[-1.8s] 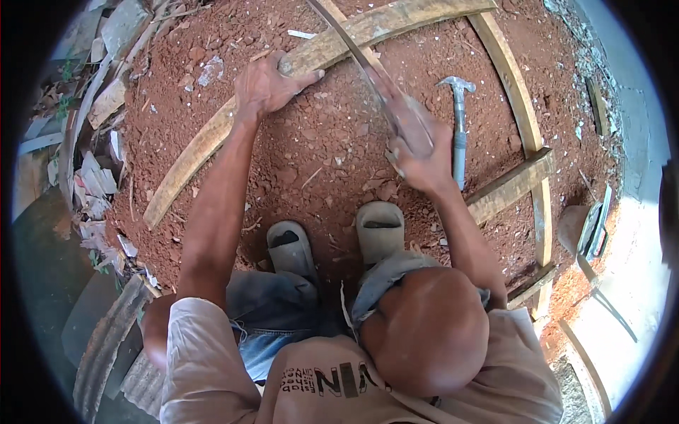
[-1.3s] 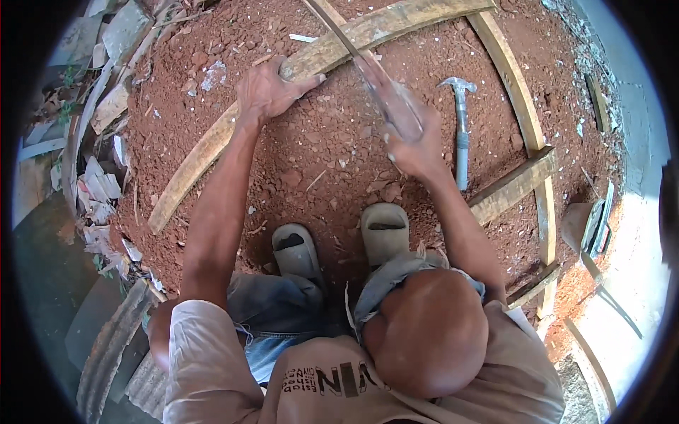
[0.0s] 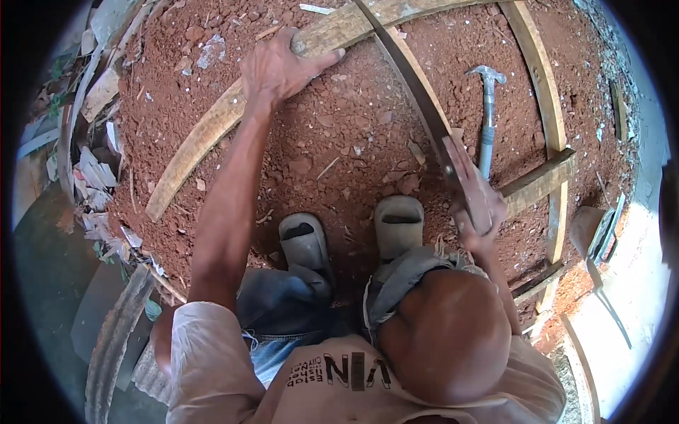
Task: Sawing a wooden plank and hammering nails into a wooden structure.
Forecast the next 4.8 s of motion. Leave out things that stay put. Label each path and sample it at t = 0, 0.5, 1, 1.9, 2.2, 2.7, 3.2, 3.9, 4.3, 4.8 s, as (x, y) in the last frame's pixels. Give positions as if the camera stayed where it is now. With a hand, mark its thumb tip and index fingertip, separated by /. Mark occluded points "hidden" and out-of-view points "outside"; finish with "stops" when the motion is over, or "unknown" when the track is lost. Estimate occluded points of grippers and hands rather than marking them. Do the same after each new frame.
hand saw: (435, 125) (435, 132) (438, 131) (435, 140) (361, 5) (364, 9) (370, 21) (389, 52) (389, 56) (392, 50)
long wooden plank: (313, 40) (311, 41) (312, 40) (310, 41) (310, 41) (312, 40) (312, 40) (324, 32) (314, 37) (310, 44)
left hand: (338, 62)/(292, 42) (337, 59)/(288, 41) (335, 58)/(289, 39) (334, 57)/(288, 36) (338, 60)/(293, 38) (339, 61)/(294, 37) (340, 60)/(292, 36) (339, 57)/(292, 35) (333, 59)/(291, 26) (327, 64)/(290, 42)
right hand: (447, 187)/(447, 143) (455, 203)/(461, 157) (454, 199)/(457, 150) (454, 209)/(458, 164) (393, 81)/(400, 43) (390, 84)/(401, 50) (414, 111)/(411, 69) (410, 123)/(410, 79) (406, 129)/(411, 83) (422, 134)/(421, 88)

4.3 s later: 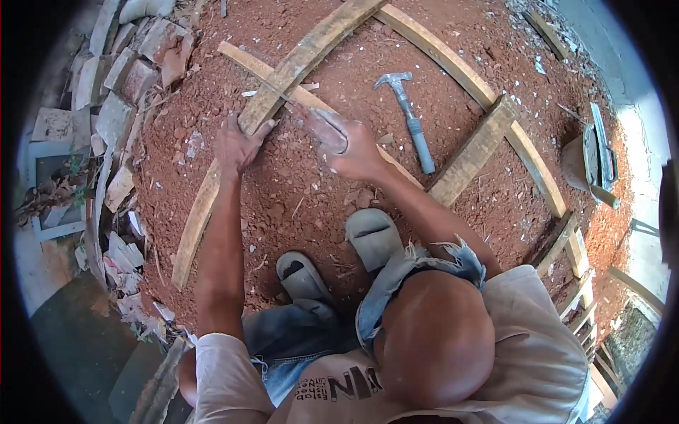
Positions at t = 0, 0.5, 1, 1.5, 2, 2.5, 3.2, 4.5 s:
hand saw: (295, 106) (290, 101) (287, 104) (291, 120) (305, 116) (359, 135) (357, 144) (264, 234)
long wooden plank: (255, 114) (255, 120) (247, 134) (243, 144) (244, 116) (255, 115) (250, 119) (195, 215)
left hand: (271, 125)/(239, 112) (269, 130)/(242, 123) (270, 127)/(239, 115) (258, 133)/(244, 117) (232, 132)/(228, 124) (254, 134)/(241, 129) (242, 140)/(235, 134) (235, 244)/(234, 223)
right hand: (329, 151)/(322, 117) (334, 147)/(317, 116) (342, 151)/(332, 123) (358, 164)/(349, 132) (368, 174)/(350, 136) (424, 199)/(409, 169) (425, 214)/(412, 184) (308, 181)/(309, 167)

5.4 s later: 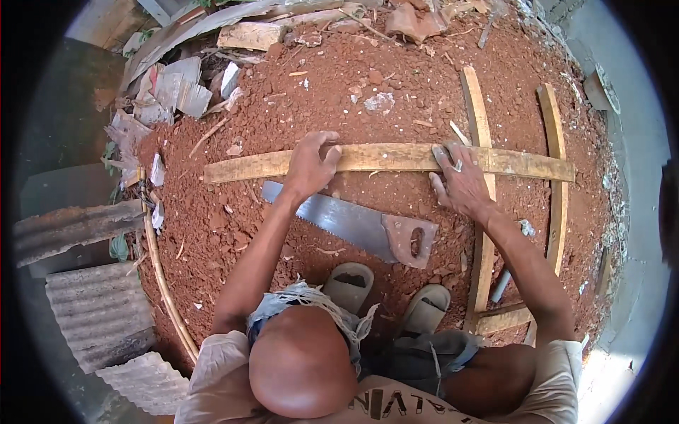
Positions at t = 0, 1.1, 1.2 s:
long wooden plank: (395, 157) (380, 146) (381, 144)
left hand: (339, 151)/(335, 139) (237, 83)/(225, 83) (235, 85)/(222, 86)
right hand: (440, 171)/(441, 147) (417, 139)/(426, 142) (418, 138)/(426, 140)

